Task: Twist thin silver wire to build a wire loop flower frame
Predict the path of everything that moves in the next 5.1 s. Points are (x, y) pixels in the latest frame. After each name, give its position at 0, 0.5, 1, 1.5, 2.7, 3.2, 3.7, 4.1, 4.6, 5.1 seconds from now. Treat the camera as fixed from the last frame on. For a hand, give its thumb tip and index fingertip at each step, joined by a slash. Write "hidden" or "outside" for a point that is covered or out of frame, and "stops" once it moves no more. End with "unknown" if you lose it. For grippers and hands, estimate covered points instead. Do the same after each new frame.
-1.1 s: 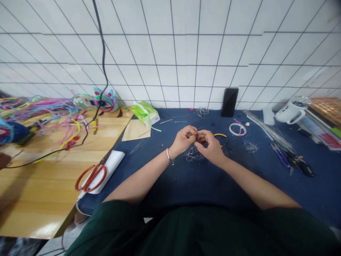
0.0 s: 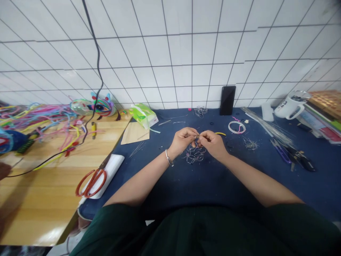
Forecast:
silver wire loop flower frame: (194, 154) (194, 152) (194, 153) (189, 147) (182, 135) (181, 137) (181, 139) (189, 133) (186, 138) (182, 136)
left hand: (197, 137)/(195, 137) (196, 136)/(193, 136) (197, 138)/(195, 138) (189, 137)/(187, 136) (175, 138)/(174, 129) (175, 136)/(175, 130) (173, 136)/(174, 130) (181, 140)/(180, 132) (183, 141)/(180, 140) (177, 136)/(174, 135)
right hand: (201, 138)/(200, 139) (201, 136)/(200, 137) (201, 139)/(201, 141) (201, 143)/(199, 144) (197, 146)/(194, 143) (187, 138)/(184, 132) (185, 139)/(184, 137) (189, 132)/(188, 131) (185, 137)/(185, 138) (187, 136)/(188, 133)

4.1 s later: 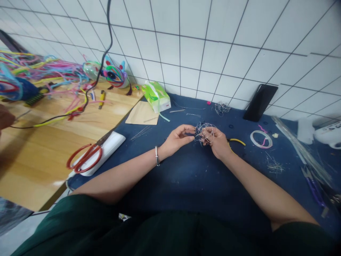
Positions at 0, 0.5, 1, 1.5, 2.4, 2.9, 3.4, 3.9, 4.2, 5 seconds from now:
silver wire loop flower frame: (205, 134) (201, 139) (196, 135) (191, 133) (198, 138) (200, 141) (197, 132) (195, 135) (198, 139) (197, 134)
left hand: (194, 139)/(195, 130) (196, 141)/(193, 139) (191, 134)/(187, 132) (189, 128)/(189, 131) (196, 135)/(195, 139) (199, 138)/(197, 142) (191, 130)/(190, 135) (192, 132)/(191, 135) (195, 135)/(193, 139) (193, 133)/(191, 137)
right hand: (205, 132)/(204, 131) (200, 138)/(199, 138) (202, 137)/(204, 133) (200, 139)/(201, 132) (198, 141)/(199, 140) (197, 141)/(196, 141) (210, 134)/(208, 134) (202, 136)/(203, 135) (199, 139)/(198, 135) (208, 137)/(206, 136)

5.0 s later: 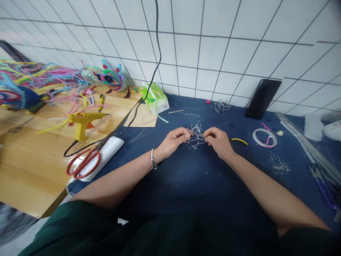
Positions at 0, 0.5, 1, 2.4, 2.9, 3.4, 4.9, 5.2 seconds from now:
silver wire loop flower frame: (196, 136) (200, 140) (199, 139) (194, 128) (212, 68) (212, 74) (209, 89) (208, 81)
left hand: (190, 135)/(189, 138) (193, 139)/(193, 143) (193, 139)/(193, 140) (184, 129)/(184, 127) (195, 66)/(189, 63) (208, 66)/(205, 65) (205, 87)/(204, 84) (190, 77)/(190, 74)
right hand: (207, 138)/(205, 136) (198, 141)/(196, 137) (203, 138)/(203, 139) (206, 128)/(205, 128) (236, 53)/(231, 61) (209, 70)/(206, 63) (215, 80)/(215, 84) (234, 76)/(232, 82)

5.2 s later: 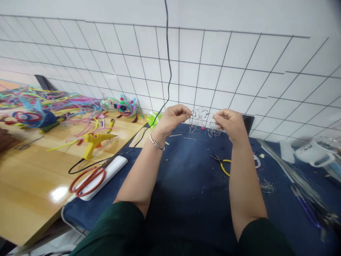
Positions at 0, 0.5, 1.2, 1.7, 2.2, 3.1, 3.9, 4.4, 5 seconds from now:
silver wire loop flower frame: (201, 119) (201, 119) (197, 118) (193, 121) (194, 114) (203, 116) (203, 116) (204, 108) (201, 110)
left hand: (190, 116)/(190, 114) (194, 119)/(195, 117) (189, 116)/(189, 113) (183, 115)/(187, 114) (186, 110)/(187, 107) (196, 119)/(196, 115) (195, 116)/(193, 111) (188, 113)/(194, 111) (188, 114)/(190, 107)
right hand: (216, 117)/(216, 119) (213, 117)/(213, 119) (210, 118)/(209, 122) (205, 123)/(204, 125) (199, 125)/(196, 121) (211, 121)/(210, 121) (214, 117)/(213, 115) (218, 115)/(223, 108) (214, 116)/(209, 107)

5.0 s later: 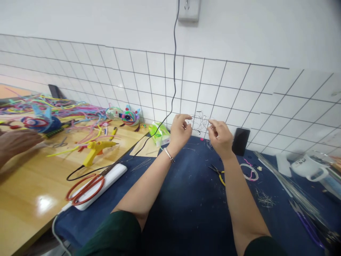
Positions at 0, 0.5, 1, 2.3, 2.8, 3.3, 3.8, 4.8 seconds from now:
silver wire loop flower frame: (200, 123) (200, 124) (200, 124) (191, 165) (192, 168) (193, 169) (192, 170) (191, 166)
left hand: (189, 126)/(191, 120) (191, 127)/(193, 118) (191, 123)/(193, 120) (187, 169)/(187, 167) (189, 173)/(190, 171) (188, 173)/(190, 171) (188, 170)/(188, 164) (185, 167)/(185, 164)
right hand: (212, 129)/(208, 121) (212, 128)/(206, 123) (211, 129)/(205, 124) (196, 173)/(192, 170) (193, 175)/(191, 171) (196, 169)/(195, 169) (197, 168)/(195, 167) (199, 171)/(199, 162)

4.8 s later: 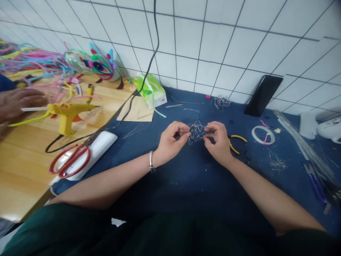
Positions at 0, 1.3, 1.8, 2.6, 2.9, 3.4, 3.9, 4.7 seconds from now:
silver wire loop flower frame: (196, 132) (198, 132) (198, 130) (198, 132) (199, 133) (200, 132) (200, 131) (203, 132)
left hand: (188, 135)/(188, 131) (190, 136)/(192, 131) (189, 136)/(192, 129) (190, 137)/(194, 130) (189, 137)/(193, 129) (189, 135)/(187, 130) (195, 138)/(193, 134) (195, 140)/(201, 136)
right hand: (206, 138)/(207, 128) (210, 134)/(210, 133) (208, 134)/(210, 126) (208, 136)/(204, 137) (208, 135)/(206, 134) (211, 132)/(210, 131) (207, 134)/(205, 134) (204, 140)/(201, 140)

